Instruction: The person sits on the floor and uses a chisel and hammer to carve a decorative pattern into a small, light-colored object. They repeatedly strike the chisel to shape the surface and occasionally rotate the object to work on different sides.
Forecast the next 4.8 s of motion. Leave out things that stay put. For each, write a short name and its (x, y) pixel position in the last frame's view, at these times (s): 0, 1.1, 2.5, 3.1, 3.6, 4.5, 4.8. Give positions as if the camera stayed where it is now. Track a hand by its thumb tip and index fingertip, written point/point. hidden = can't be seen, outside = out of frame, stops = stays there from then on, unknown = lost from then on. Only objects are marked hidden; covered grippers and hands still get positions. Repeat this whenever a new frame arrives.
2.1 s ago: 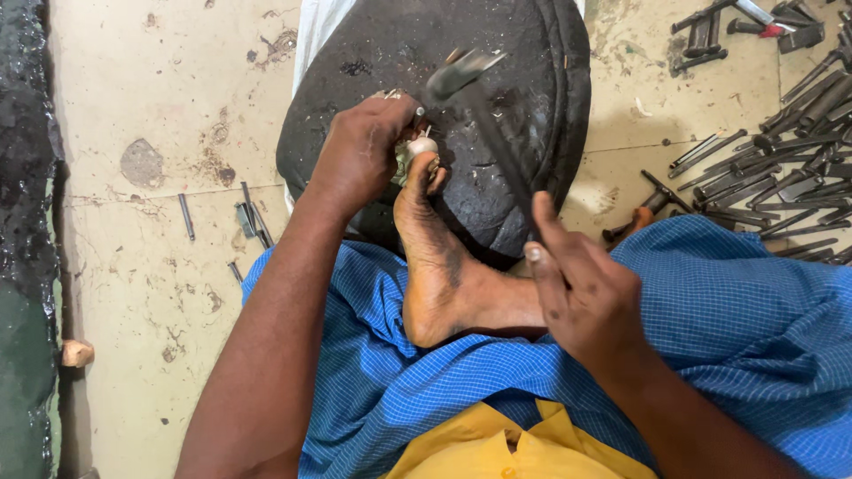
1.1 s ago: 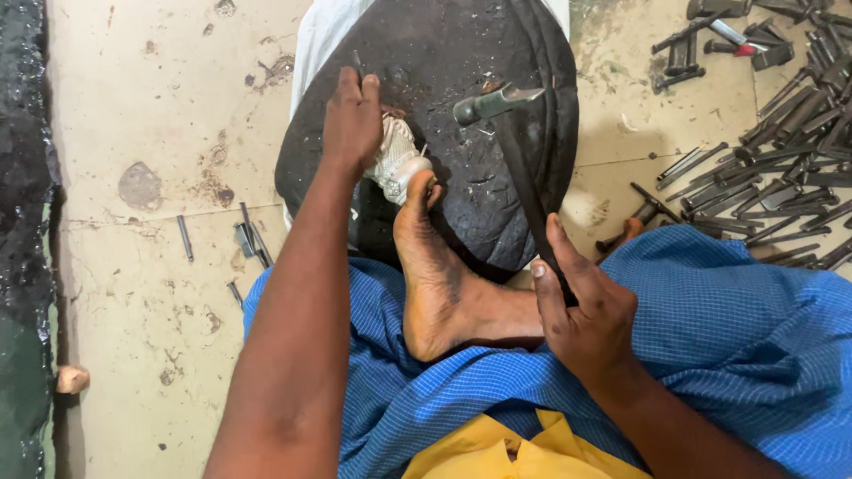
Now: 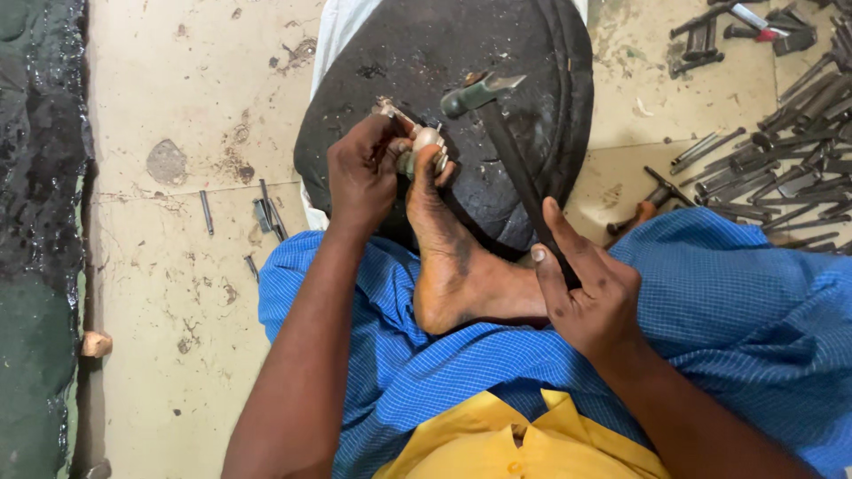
steel hammer with black handle: (510, 157) (478, 145) (508, 123) (484, 140) (493, 136) (510, 121) (511, 129)
thin metal chisel: (391, 122) (408, 131) (408, 109) (417, 121) (412, 118) (356, 71) (348, 73)
left hand: (401, 143)/(403, 133) (427, 142)/(412, 127) (415, 131)/(409, 116) (424, 138)/(412, 123) (420, 139)/(411, 127) (365, 79)/(370, 89) (355, 71)/(362, 77)
right hand: (540, 251)/(552, 201) (527, 241)/(529, 193) (541, 223)/(554, 172) (525, 234)/(526, 182) (547, 228)/(556, 179) (534, 222)/(547, 172) (536, 225)/(551, 176)

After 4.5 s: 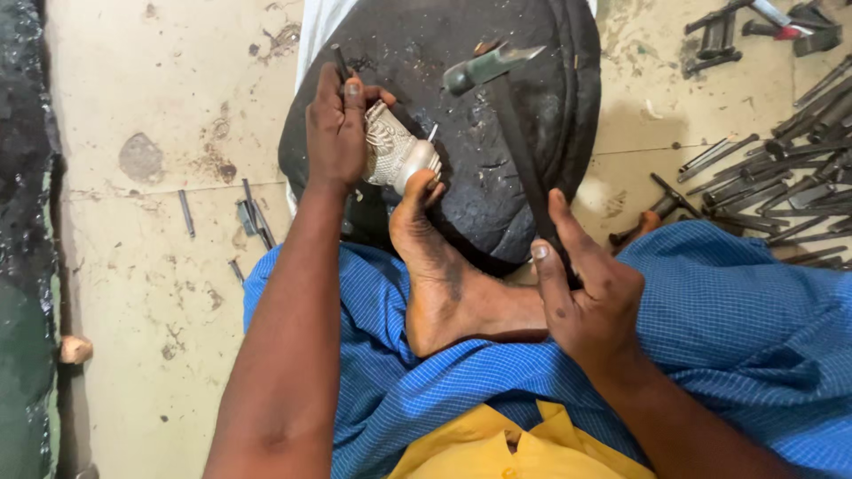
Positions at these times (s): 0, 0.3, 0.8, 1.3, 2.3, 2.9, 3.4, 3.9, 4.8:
steel hammer with black handle: (514, 136) (515, 144) (512, 153) (497, 157) (545, 140) (503, 131) (506, 128) (514, 131) (542, 120)
thin metal chisel: (343, 69) (334, 72) (394, 125) (399, 131) (351, 101) (419, 103) (422, 105) (415, 100) (352, 53)
small silvery carved ornament: (395, 149) (395, 145) (410, 151) (410, 151) (403, 152) (416, 149) (416, 149) (416, 149) (401, 146)
left hand: (353, 78)/(359, 88) (342, 70)/(350, 75) (405, 137)/(399, 129) (401, 143)/(399, 128) (371, 108)/(373, 105) (411, 122)/(404, 114) (415, 124)/(406, 117) (406, 120)/(406, 113) (362, 61)/(362, 65)
right hand: (537, 245)/(554, 194) (540, 248)/(557, 198) (546, 260)/(561, 210) (537, 261)/(551, 212) (558, 257)/(577, 210) (540, 235)/(552, 185) (539, 230)/(552, 177) (561, 233)/(584, 180) (560, 238)/(585, 190)

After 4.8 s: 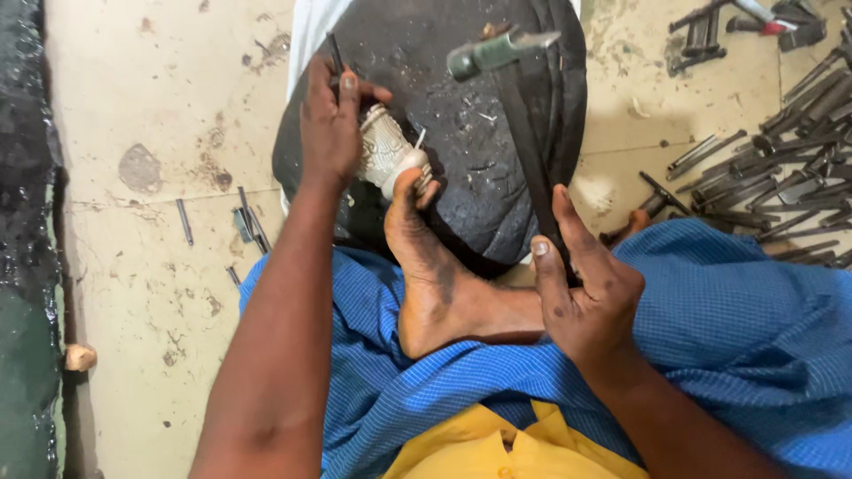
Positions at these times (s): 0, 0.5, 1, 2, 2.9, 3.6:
steel hammer with black handle: (519, 122) (531, 133) (519, 153) (495, 165) (513, 153) (534, 128)
thin metal chisel: (337, 61) (369, 151) (381, 158) (406, 135) (389, 121) (315, 83)
left hand: (346, 69)/(348, 73) (382, 160)/(380, 149) (403, 168)/(384, 152) (411, 155)/(389, 144) (384, 137)/(389, 128) (328, 90)/(338, 88)
right hand: (541, 239)/(562, 191) (547, 242)/(565, 192) (541, 255)/(558, 213) (533, 267)/(538, 218) (538, 241)/(550, 193) (555, 250)/(575, 203)

